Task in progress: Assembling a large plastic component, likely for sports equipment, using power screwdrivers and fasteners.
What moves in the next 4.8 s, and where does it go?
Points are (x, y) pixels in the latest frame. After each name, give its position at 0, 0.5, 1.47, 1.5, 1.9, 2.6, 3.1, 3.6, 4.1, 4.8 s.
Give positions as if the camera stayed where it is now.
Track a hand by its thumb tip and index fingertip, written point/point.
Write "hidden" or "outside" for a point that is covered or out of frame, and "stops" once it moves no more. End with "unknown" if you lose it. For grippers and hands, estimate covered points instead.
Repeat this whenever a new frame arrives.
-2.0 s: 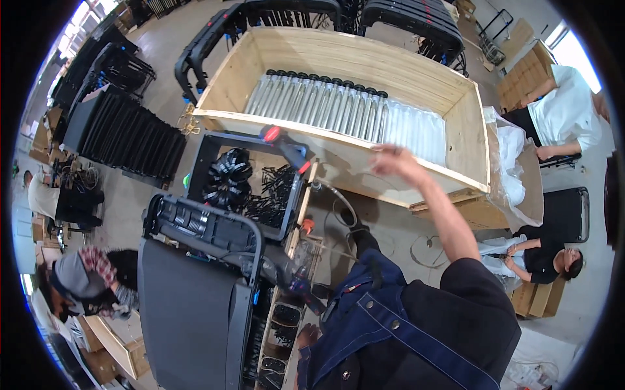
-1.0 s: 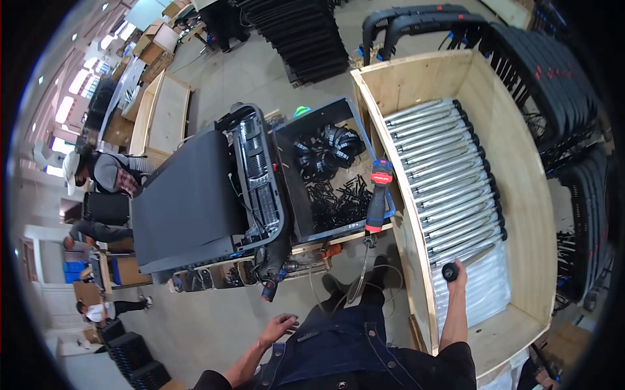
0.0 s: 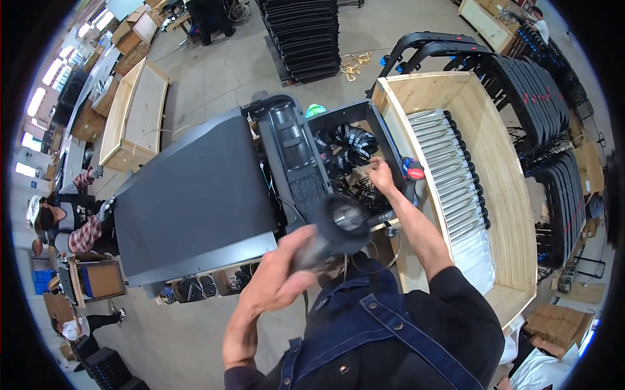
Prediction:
steel roller with black pulley: (322, 246) (296, 238) (309, 269) (307, 269) (279, 226) (214, 107) (205, 122) hidden hidden hidden
small black drive belt loop: hidden (357, 154) (310, 249) (309, 247) (292, 207) (267, 72) (205, 109) (207, 124) (227, 110) (248, 103)
left hand: (317, 276)/(307, 231) (296, 236)/(305, 237) (321, 257)/(308, 234) (317, 256)/(306, 234) (284, 206)/(281, 196) (219, 129)/(214, 129) (207, 147)/(199, 140) (272, 255)/(270, 255) (280, 255)/(279, 258) (297, 238)/(290, 241)
right hand: (363, 168)/(369, 163) (365, 152)/(370, 151) (323, 262)/(327, 251) (324, 261)/(329, 249) (298, 226)/(296, 192) (254, 72)/(271, 83) (196, 115)/(220, 117) (203, 118)/(219, 120) (231, 105)/(250, 106) (253, 97)/(268, 103)

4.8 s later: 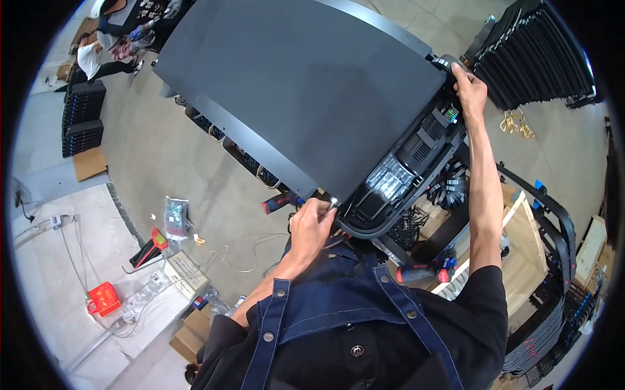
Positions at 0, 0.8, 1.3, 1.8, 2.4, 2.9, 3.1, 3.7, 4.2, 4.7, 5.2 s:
small black drive belt loop: (444, 62) (455, 71) stops
blue and red cordless drill with long bit: (435, 269) (435, 269) (435, 269) (435, 269) (435, 269) (435, 269) (435, 269) (434, 270) (377, 291) (382, 286) (391, 283)
long black bolt: hidden hidden (397, 228) (313, 240) (351, 207) (345, 201) (346, 203) hidden hidden hidden hidden
left hand: (332, 212)/(325, 207) (326, 206)/(317, 201) (321, 212)/(319, 205) (308, 238)/(310, 235) (329, 195)/(341, 204) (326, 188)/(337, 198) (326, 191)/(336, 198) (328, 200)/(332, 193) stops
right hand: (454, 66)/(456, 84) (377, 213)/(380, 209) (395, 236)/(404, 219) (318, 248)/(324, 245) (347, 222)/(350, 222) (341, 214)/(343, 216) (342, 218)/(343, 216) (427, 265)/(434, 270) (360, 292)/(378, 283) (360, 286)/(372, 276) (368, 286)/(378, 276)

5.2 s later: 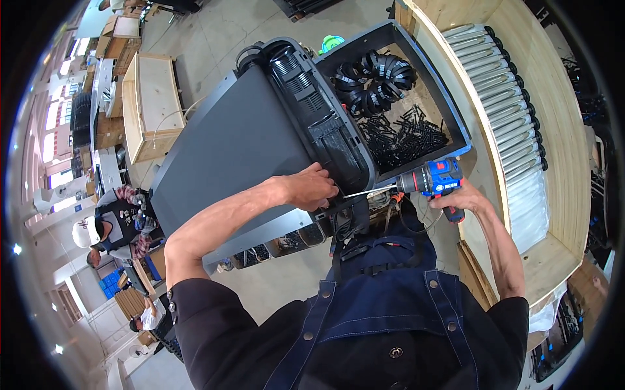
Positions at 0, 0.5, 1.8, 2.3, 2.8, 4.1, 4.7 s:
black treadmill deck: (249, 154) (249, 154) (249, 154) (249, 154) (229, 192) (164, 192) (269, 152)
blue and red cordless drill with long bit: (438, 180) (434, 174) (456, 137) (447, 107) (453, 110) stops
left hand: (324, 206)/(325, 197) (319, 206)/(326, 195) (266, 211)/(253, 200) (269, 209)/(253, 198) (283, 205)/(264, 192) (107, 270)/(94, 256) (152, 143)/(154, 153)
right hand: (434, 206)/(430, 189) (433, 202)/(427, 188) (446, 159)/(448, 141) (450, 119)/(458, 107) (398, 186)/(407, 171) (243, 207)/(241, 209) (291, 144)/(287, 143)

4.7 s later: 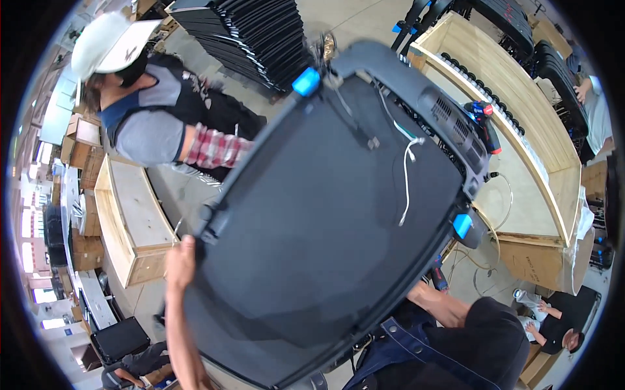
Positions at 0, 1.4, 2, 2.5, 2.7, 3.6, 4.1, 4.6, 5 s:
black treadmill deck: (327, 229) (317, 236) (323, 233) stops
blue and red cordless drill with short bit: (436, 273) (436, 273) (435, 275) (432, 256) (466, 268) (468, 261) (469, 260) (473, 268) (474, 248)
small black screw: hidden hidden hidden hidden hidden hidden (431, 286) (436, 290) (424, 259)
left hand: (187, 238)/(185, 256) (302, 356)/(291, 352) (301, 357)/(292, 354) (414, 291)/(409, 288) (411, 284)/(407, 280) (412, 283)/(406, 280) (420, 295)/(423, 291) (426, 293)/(427, 291) (383, 265)/(373, 259)
right hand: (359, 208)/(350, 211) (395, 288)/(390, 283) (436, 276)/(438, 254) (437, 267)/(439, 238) (485, 273)/(464, 256) (476, 272)/(469, 264) (476, 277)/(467, 268) (478, 274)/(466, 264) (473, 271)/(470, 261)

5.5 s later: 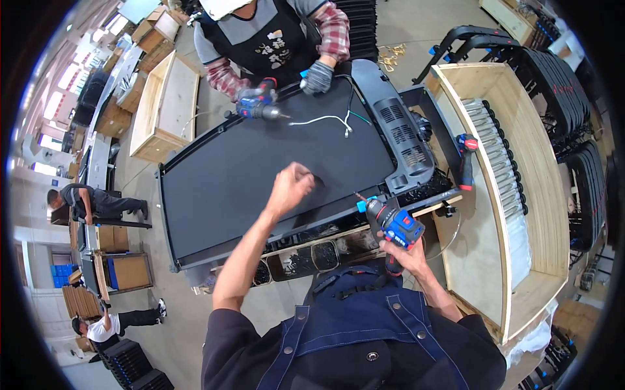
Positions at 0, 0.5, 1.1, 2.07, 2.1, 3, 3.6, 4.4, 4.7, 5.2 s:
blue and red cordless drill with short bit: (397, 226) (405, 229) (394, 203) (369, 196) (369, 194) (371, 197) (384, 248) (392, 239) (397, 216) (379, 200)
black L-shaped bracket: (314, 178) (339, 204) (346, 197) hidden hidden hidden (345, 200) stops
small black screw: hidden hidden hidden hidden hidden hidden (341, 251) (339, 236) (348, 214) hidden
left hand: (309, 177)/(306, 177) (329, 206)/(323, 209) (341, 197)/(338, 190) (345, 197)/(341, 194) (345, 197)/(342, 194) (334, 259)/(334, 257) (330, 249)/(336, 246) (334, 236)/(340, 234) (345, 219)/(358, 216) (356, 214)/(370, 218)
right hand: (383, 244)/(385, 232) (392, 248)/(392, 233) (398, 224)/(401, 211) (388, 201)/(384, 194) (389, 200)/(384, 193) (386, 209)/(382, 193) (379, 269)/(380, 254) (381, 265)/(381, 245) (387, 242)/(387, 226) (385, 218)/(384, 202)

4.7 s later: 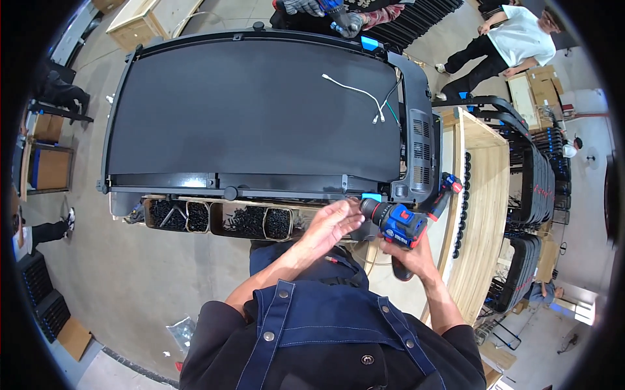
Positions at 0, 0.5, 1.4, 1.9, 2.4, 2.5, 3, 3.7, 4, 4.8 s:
black treadmill deck: (266, 115) (266, 115) (266, 115) (266, 115) (266, 115) (266, 115) (253, 113) (129, 220) (87, 209) (57, 159)
blue and red cordless drill with short bit: (400, 224) (385, 200) (384, 190) (337, 246) (322, 223) (319, 225) hidden hidden hidden hidden
left hand: (344, 203)/(355, 204) (356, 202)/(364, 211) (381, 196)/(377, 173) (211, 181)/(204, 180) (223, 197)/(224, 173) (218, 191)/(225, 172) (199, 195)/(211, 177) unknown
right hand: (382, 244)/(386, 229) (385, 219)/(388, 204) (396, 202)/(390, 191) (344, 266)/(343, 248) (314, 235)/(331, 226) (308, 237)/(324, 229) (259, 160)/(256, 164) (177, 135)/(143, 155) (133, 165)/(114, 186) (64, 157)/(58, 173)

